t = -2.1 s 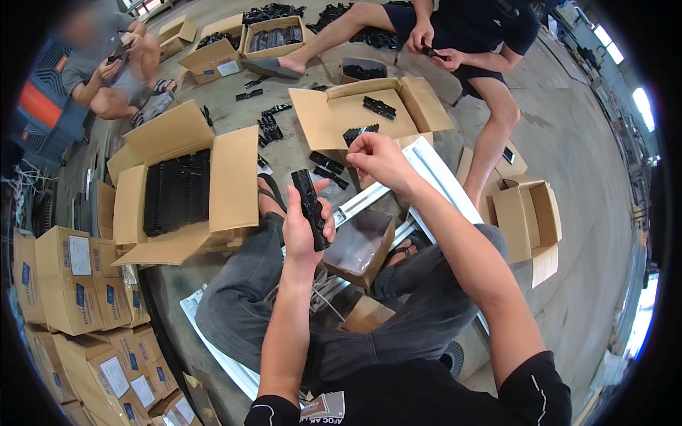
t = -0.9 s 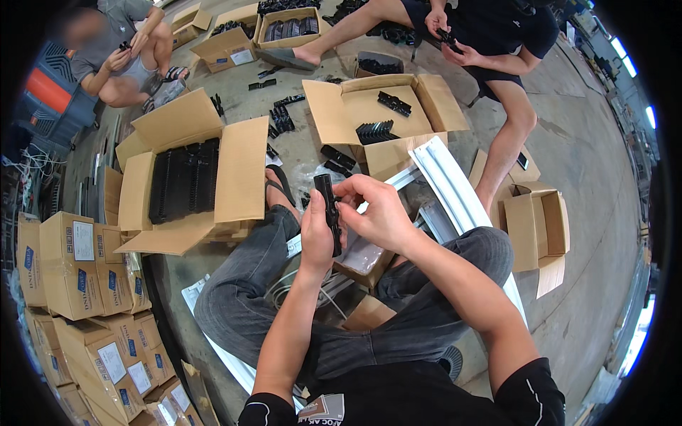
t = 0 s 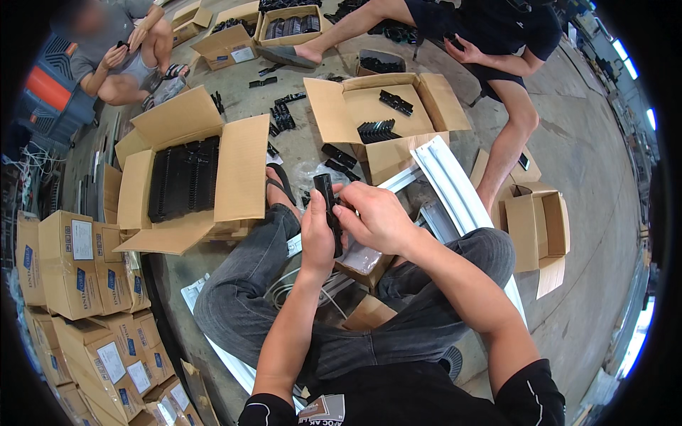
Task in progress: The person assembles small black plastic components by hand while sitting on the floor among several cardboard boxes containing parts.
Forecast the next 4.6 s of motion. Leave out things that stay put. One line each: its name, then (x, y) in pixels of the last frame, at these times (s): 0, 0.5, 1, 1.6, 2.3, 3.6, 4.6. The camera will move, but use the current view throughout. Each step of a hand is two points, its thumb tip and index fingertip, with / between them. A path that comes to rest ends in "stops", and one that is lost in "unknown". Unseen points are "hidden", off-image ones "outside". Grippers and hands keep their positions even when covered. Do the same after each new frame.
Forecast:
left hand: (312, 191)/(344, 191) (314, 191)/(347, 209) (313, 191)/(346, 211) (310, 191)/(341, 200) (307, 192)/(342, 201) (308, 192)/(341, 211) (317, 191)/(349, 211)

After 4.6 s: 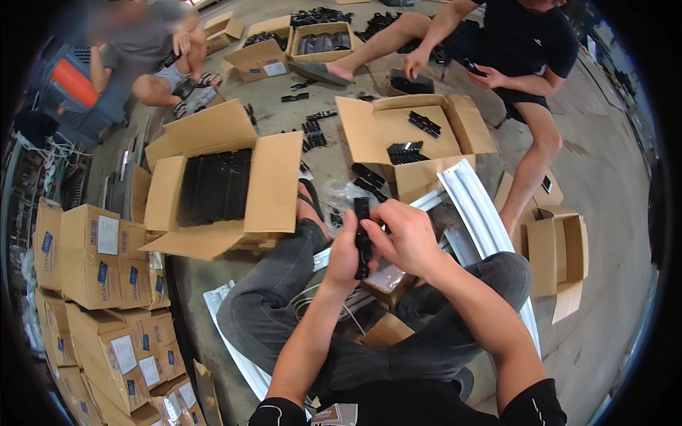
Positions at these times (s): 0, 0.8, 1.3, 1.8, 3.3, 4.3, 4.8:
black plastic tube connector: (362, 236) (360, 239) (356, 236) (355, 237) (368, 181) hidden hidden
left hand: (346, 211)/(375, 231) (345, 212)/(374, 230) (335, 211)/(370, 240) (335, 212)/(372, 226) (369, 183)/(367, 186) (313, 199)/(312, 190) (313, 175)/(309, 173)
right hand: (368, 226)/(379, 222) (371, 233)/(371, 222) (362, 234)/(375, 226) (372, 233)/(371, 215) (566, 163)/(550, 168) (408, 216)/(414, 198) (404, 216)/(408, 200)

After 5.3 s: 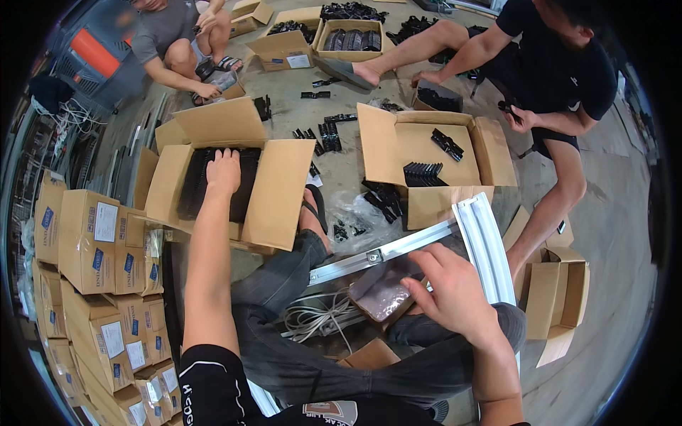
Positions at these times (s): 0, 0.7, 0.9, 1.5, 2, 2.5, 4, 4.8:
black plastic tube connector: hidden hidden (250, 152) (252, 154) (250, 161) (245, 165) (370, 288) (382, 272)
left hand: (229, 174)/(233, 153) (249, 156)/(243, 143) (251, 156)/(243, 143) (251, 164)/(244, 152) (254, 171)/(244, 159) (247, 171)/(236, 154) (387, 253)/(386, 252) (378, 255)/(387, 253)
right hand: (412, 285)/(417, 261) (434, 301)/(441, 272) (429, 299)/(436, 271) (425, 290)/(432, 267) (423, 297)/(428, 272) (419, 293)/(427, 274) (430, 241)/(415, 243) (382, 277)/(392, 268)

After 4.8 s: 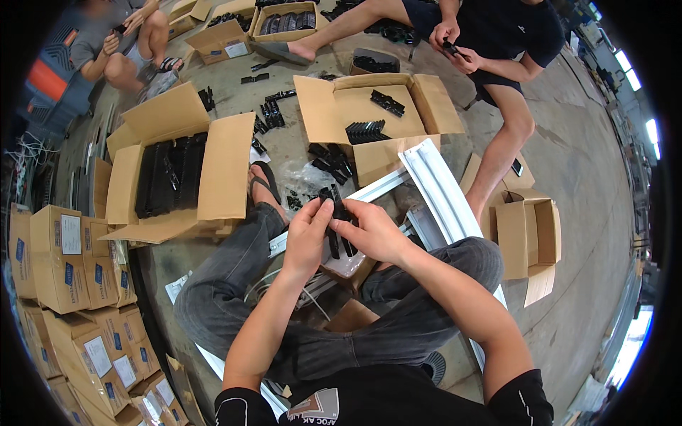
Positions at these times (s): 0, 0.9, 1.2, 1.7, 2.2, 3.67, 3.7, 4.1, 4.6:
black plastic tube connector: (334, 220) (331, 218) (331, 218) (327, 217) (321, 211) (321, 209) (321, 208) (208, 216) (209, 219)
left hand: (325, 203)/(336, 202) (330, 211)/(332, 200) (327, 209)/(329, 196) (323, 205)/(327, 194) (309, 197)/(318, 188) (316, 201)/(321, 193) (314, 201)/(319, 193) (192, 208)/(201, 195) (192, 212)/(197, 202)
right hand: (334, 224)/(344, 216) (334, 227)/(331, 203) (334, 227)/(329, 202) (329, 233)/(331, 194) (329, 242)/(336, 208) (320, 248)/(336, 220) (319, 250)/(335, 221) (330, 156)/(337, 162) (315, 208)/(314, 207)

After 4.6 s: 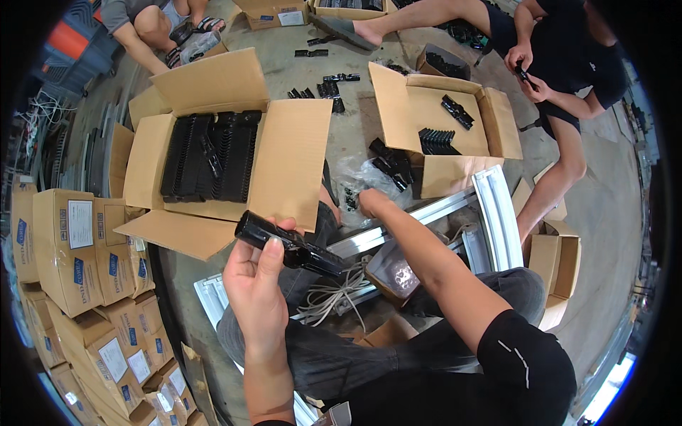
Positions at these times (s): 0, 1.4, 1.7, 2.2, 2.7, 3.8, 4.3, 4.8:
black plastic tube connector: (293, 248) (336, 259) (359, 277) (361, 257) (360, 241) (363, 241) (365, 253) (359, 254)
small black bolt: hidden (376, 169) (400, 237) (366, 246) hidden hidden hidden hidden
left hand: (272, 240)/(272, 220) (321, 256)/(326, 224) (347, 281)/(352, 240) (361, 262)/(355, 229) (373, 254)/(356, 227) (379, 258)/(362, 230) (379, 265)/(378, 243) (371, 258)/(372, 244)
right hand: (368, 209)/(366, 206) (381, 171)/(382, 169) (408, 245)/(403, 229) (375, 253)/(370, 246) (376, 234)/(371, 232) (372, 223)/(371, 222) (377, 224)/(371, 216) (376, 222)/(366, 212)

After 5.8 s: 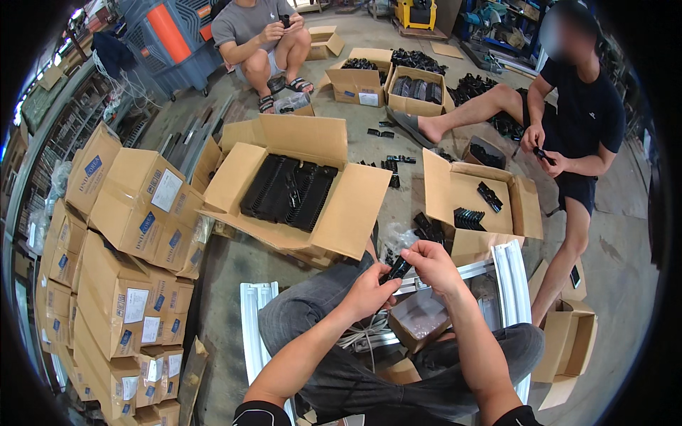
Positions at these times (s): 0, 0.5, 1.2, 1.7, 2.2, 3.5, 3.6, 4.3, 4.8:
black plastic tube connector: (394, 274) (392, 274) (391, 268) (366, 251) (362, 253) hidden hidden hidden hidden
left hand: (400, 280)/(394, 275) (393, 266)/(394, 270) (396, 283)/(392, 268) (372, 251)/(368, 244) (369, 257)/(363, 247) (436, 266)/(436, 260) (440, 269)/(442, 264) (434, 269)/(433, 256) (430, 269)/(426, 252)
right hand: (403, 251)/(408, 262) (405, 245)/(409, 258) (406, 240)/(408, 250) (401, 253)/(403, 252) (382, 260)/(382, 260) (423, 256)/(428, 250) (416, 263)/(424, 253) (414, 263)/(421, 252) (418, 270)/(423, 261)

